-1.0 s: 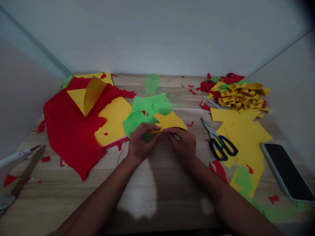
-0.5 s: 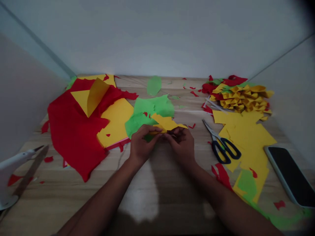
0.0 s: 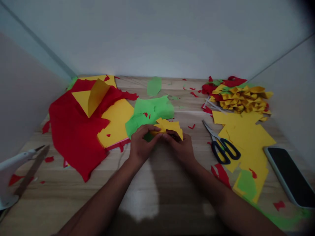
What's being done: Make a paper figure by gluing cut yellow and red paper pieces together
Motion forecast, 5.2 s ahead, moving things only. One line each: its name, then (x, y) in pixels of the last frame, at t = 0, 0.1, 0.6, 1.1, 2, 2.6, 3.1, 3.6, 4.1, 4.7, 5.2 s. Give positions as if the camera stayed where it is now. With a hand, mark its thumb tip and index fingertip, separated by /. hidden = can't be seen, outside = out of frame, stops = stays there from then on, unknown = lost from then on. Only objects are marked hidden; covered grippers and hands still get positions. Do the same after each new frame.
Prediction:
folded yellow paper piece: (168, 127) (169, 127) (169, 128) (170, 129) (170, 132) (169, 127) (166, 121) (164, 125) (168, 124) (166, 124) (161, 131)
left hand: (161, 133)/(159, 130) (161, 134)/(159, 130) (162, 134)/(161, 131) (160, 132)/(161, 132) (159, 132)/(159, 131) (159, 131)/(152, 121) (162, 133)/(151, 126) (158, 129)/(150, 125) (163, 134)/(155, 126) stops
right hand: (163, 135)/(164, 134) (162, 136)/(163, 135) (165, 135)/(166, 134) (166, 135)/(166, 134) (164, 139)/(162, 137) (170, 132)/(173, 131) (169, 132)/(171, 130) (166, 135)/(162, 131) (166, 134)/(163, 131) (177, 129)/(174, 122) (166, 138)/(165, 133)

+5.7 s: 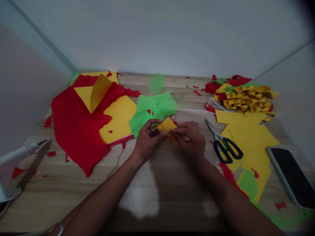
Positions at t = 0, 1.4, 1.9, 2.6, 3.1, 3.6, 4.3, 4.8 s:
folded yellow paper piece: (167, 127) (167, 135) (166, 132) (162, 127) (164, 133) (164, 130) (163, 126) (161, 126)
left hand: (169, 133)/(161, 124) (165, 134)/(166, 130) (167, 134)/(162, 128) (170, 133)/(169, 132) (164, 131)/(163, 126) (165, 131)/(161, 123) (166, 133)/(163, 125) (165, 132)/(160, 123)
right hand: (173, 131)/(170, 132) (171, 131)/(171, 122) (171, 132)/(173, 124) (177, 129)/(180, 126) (171, 132)/(174, 125) (170, 132)/(175, 125) (169, 133)/(174, 122) (169, 132)/(174, 121)

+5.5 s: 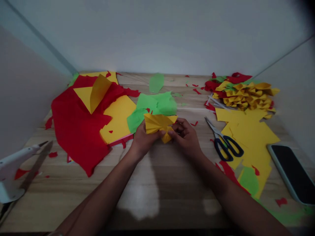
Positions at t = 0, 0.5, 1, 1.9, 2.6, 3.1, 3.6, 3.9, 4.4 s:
folded yellow paper piece: (161, 124) (163, 121) (159, 121) (161, 124) (163, 137) (162, 137) (161, 144) (169, 145) (171, 151)
left hand: (165, 132)/(160, 122) (164, 129)/(158, 120) (162, 127)/(158, 121) (159, 125)/(152, 113) (166, 132)/(158, 117) (167, 133)/(158, 118) (160, 125)/(160, 118) (166, 136)/(167, 124) (165, 141)/(166, 130)
right hand: (168, 131)/(172, 123) (171, 129)/(174, 120) (166, 133)/(172, 117) (169, 130)/(177, 115) (168, 132)/(172, 119) (168, 132)/(171, 120) (168, 133)/(170, 120) (171, 129)/(174, 118) (170, 133)/(169, 121)

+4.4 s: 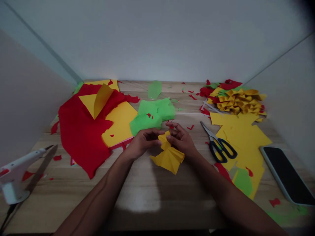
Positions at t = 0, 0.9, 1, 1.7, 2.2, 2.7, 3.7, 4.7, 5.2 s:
folded yellow paper piece: (168, 153) (159, 149) (160, 149) (157, 159) (160, 160) (158, 165) (157, 158) stops
left hand: (162, 144)/(163, 134) (163, 136)/(158, 128) (166, 143)/(160, 130) (157, 158)/(152, 141) (159, 159)/(158, 144) (159, 160)/(160, 145) (160, 153)/(157, 145) stops
right hand: (166, 137)/(166, 125) (164, 138)/(165, 130) (165, 140)/(166, 132) (161, 144)/(160, 137) (158, 150)/(159, 141) (157, 152)/(158, 143) (158, 148)/(158, 139) unknown

